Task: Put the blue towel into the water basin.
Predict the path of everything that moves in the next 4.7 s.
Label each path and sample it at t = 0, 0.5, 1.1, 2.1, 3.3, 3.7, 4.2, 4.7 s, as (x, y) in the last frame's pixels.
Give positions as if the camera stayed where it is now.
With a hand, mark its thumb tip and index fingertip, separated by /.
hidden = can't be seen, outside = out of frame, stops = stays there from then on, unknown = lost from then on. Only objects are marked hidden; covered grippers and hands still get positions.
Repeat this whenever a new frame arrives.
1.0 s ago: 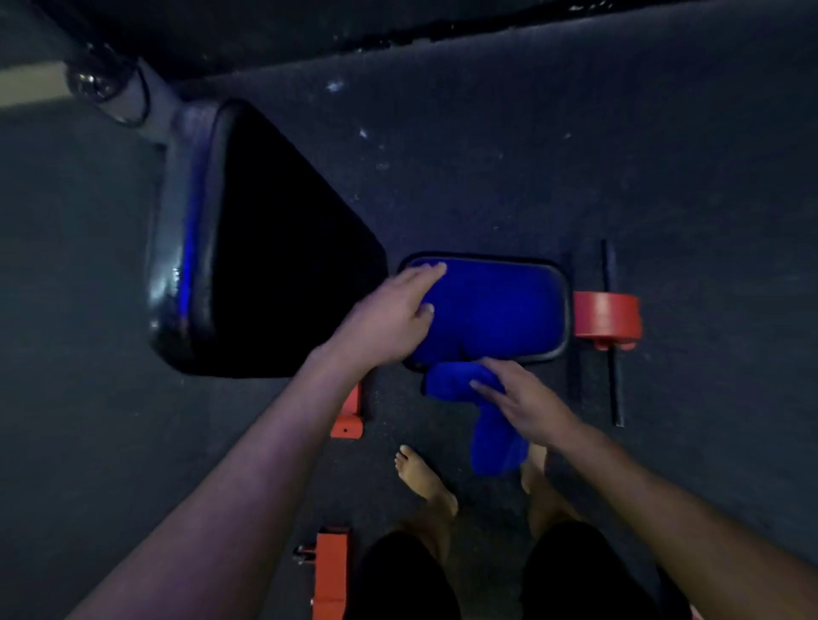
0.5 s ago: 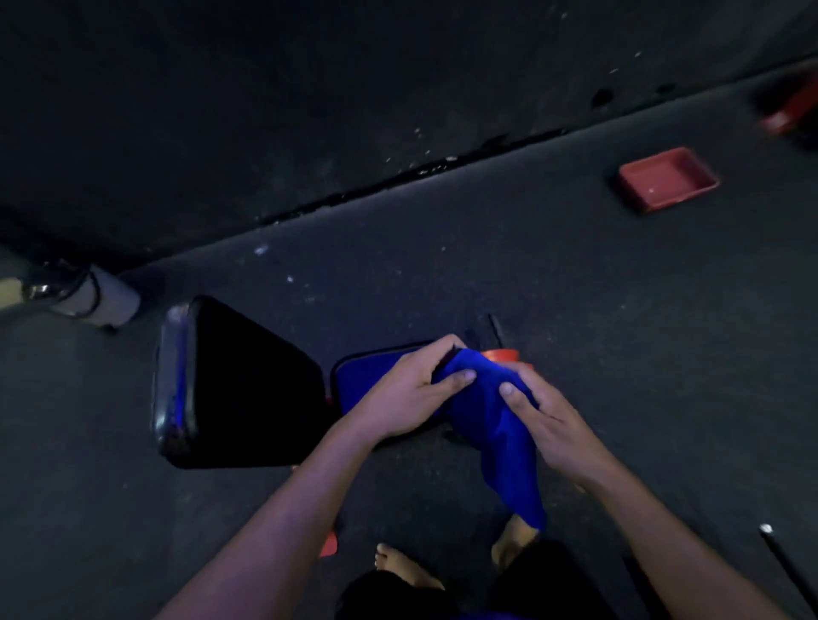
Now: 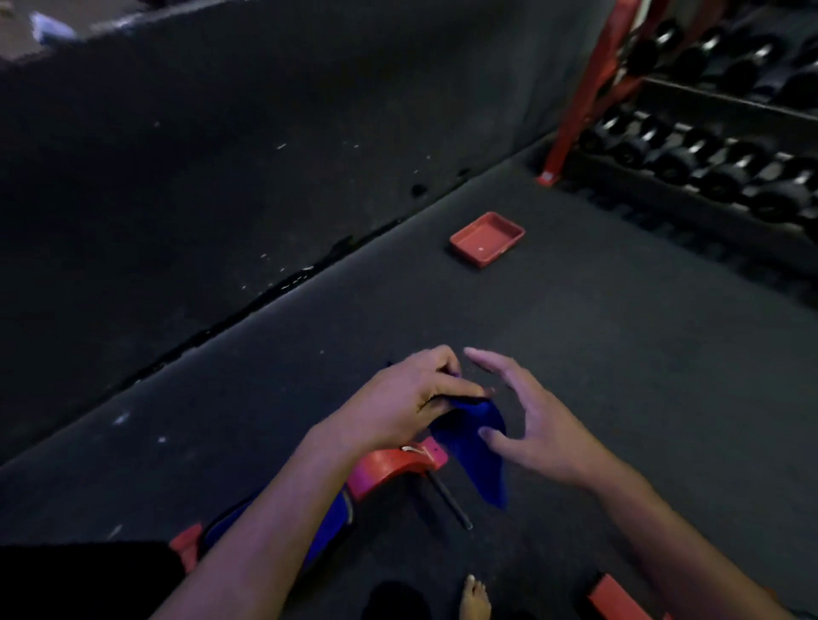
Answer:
blue towel: (474, 441) (563, 354) (580, 179) (533, 65) (498, 79) (492, 126) (485, 188) (500, 198)
left hand: (448, 403)/(486, 389) (560, 276)/(577, 276) (562, 165)/(575, 156) (515, 60)/(509, 58) (484, 88)/(488, 73) (478, 125)/(480, 123) (471, 184)/(475, 187) (483, 206)/(488, 204)
right hand: (476, 432)/(467, 359) (597, 334)/(613, 325) (627, 151)/(609, 158) (549, 42)/(544, 32) (507, 80)/(512, 72) (506, 127)/(505, 127) (496, 190)/(497, 193) (508, 201)/(508, 200)

